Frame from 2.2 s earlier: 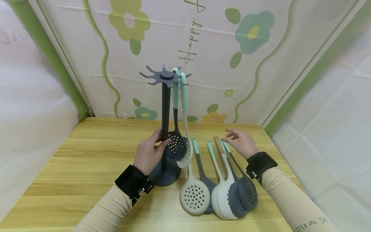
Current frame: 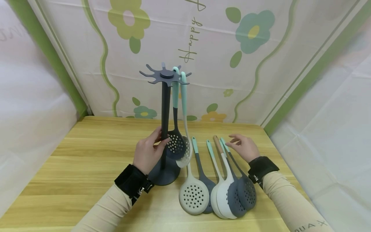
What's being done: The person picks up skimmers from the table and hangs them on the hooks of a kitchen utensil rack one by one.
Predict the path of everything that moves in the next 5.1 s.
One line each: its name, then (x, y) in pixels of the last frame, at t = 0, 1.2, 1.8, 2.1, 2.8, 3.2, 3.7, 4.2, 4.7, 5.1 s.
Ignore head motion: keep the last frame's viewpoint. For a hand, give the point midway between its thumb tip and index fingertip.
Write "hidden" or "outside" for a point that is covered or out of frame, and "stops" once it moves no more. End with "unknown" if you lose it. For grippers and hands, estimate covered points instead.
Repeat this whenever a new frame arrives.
right hand: (229, 140) (231, 145) (232, 147) (232, 148) (233, 154) (234, 156) (234, 159) (233, 161) stops

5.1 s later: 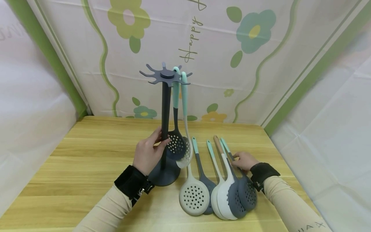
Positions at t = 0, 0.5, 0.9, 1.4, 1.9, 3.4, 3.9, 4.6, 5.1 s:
dark gray skimmer with mint handle: (242, 172) (242, 172) (243, 171) (245, 170) (246, 168) (247, 162) (245, 160) (244, 158) (243, 157)
right hand: (234, 163) (234, 162) (235, 161) (236, 159) (236, 156) (237, 148) (236, 147) (233, 145) (233, 144)

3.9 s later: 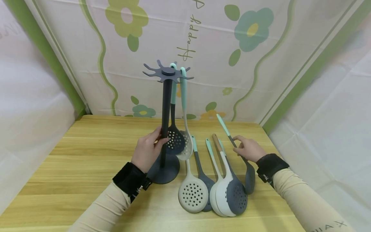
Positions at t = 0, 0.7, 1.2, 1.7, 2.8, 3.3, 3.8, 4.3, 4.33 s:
dark gray skimmer with mint handle: (243, 158) (242, 155) (242, 155) (241, 153) (240, 148) (237, 144) (234, 139) (232, 137) (232, 137)
right hand: (234, 145) (232, 143) (232, 142) (231, 142) (230, 137) (230, 132) (230, 129) stops

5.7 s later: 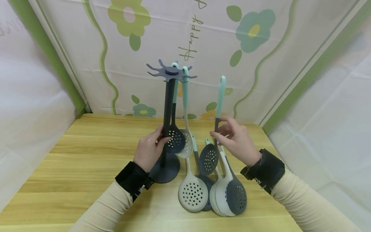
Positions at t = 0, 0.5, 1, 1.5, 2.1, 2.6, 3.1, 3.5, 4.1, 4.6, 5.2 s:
dark gray skimmer with mint handle: (216, 137) (211, 138) (209, 138) (208, 137) (206, 136) (205, 136) (201, 137) (197, 137) (194, 130) stops
right hand: (214, 129) (209, 130) (206, 130) (206, 127) (203, 125) (201, 125) (197, 127) (194, 128) (191, 125) (189, 127) (190, 130)

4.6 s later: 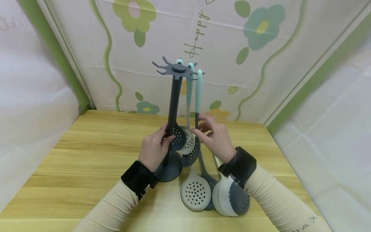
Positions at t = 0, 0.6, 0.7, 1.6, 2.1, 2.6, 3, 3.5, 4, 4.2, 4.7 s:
right hand: (193, 126) (194, 129) (194, 129) (202, 136) (210, 136) (218, 138) (222, 141) (225, 142) (226, 145) (227, 146) (228, 148)

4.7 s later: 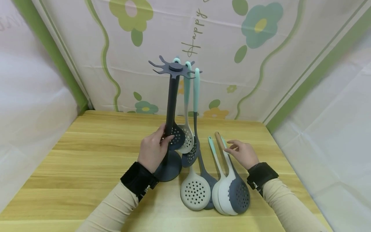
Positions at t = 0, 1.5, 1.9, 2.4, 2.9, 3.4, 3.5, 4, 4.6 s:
right hand: (227, 147) (231, 155) (231, 156) (231, 159) (231, 161) stops

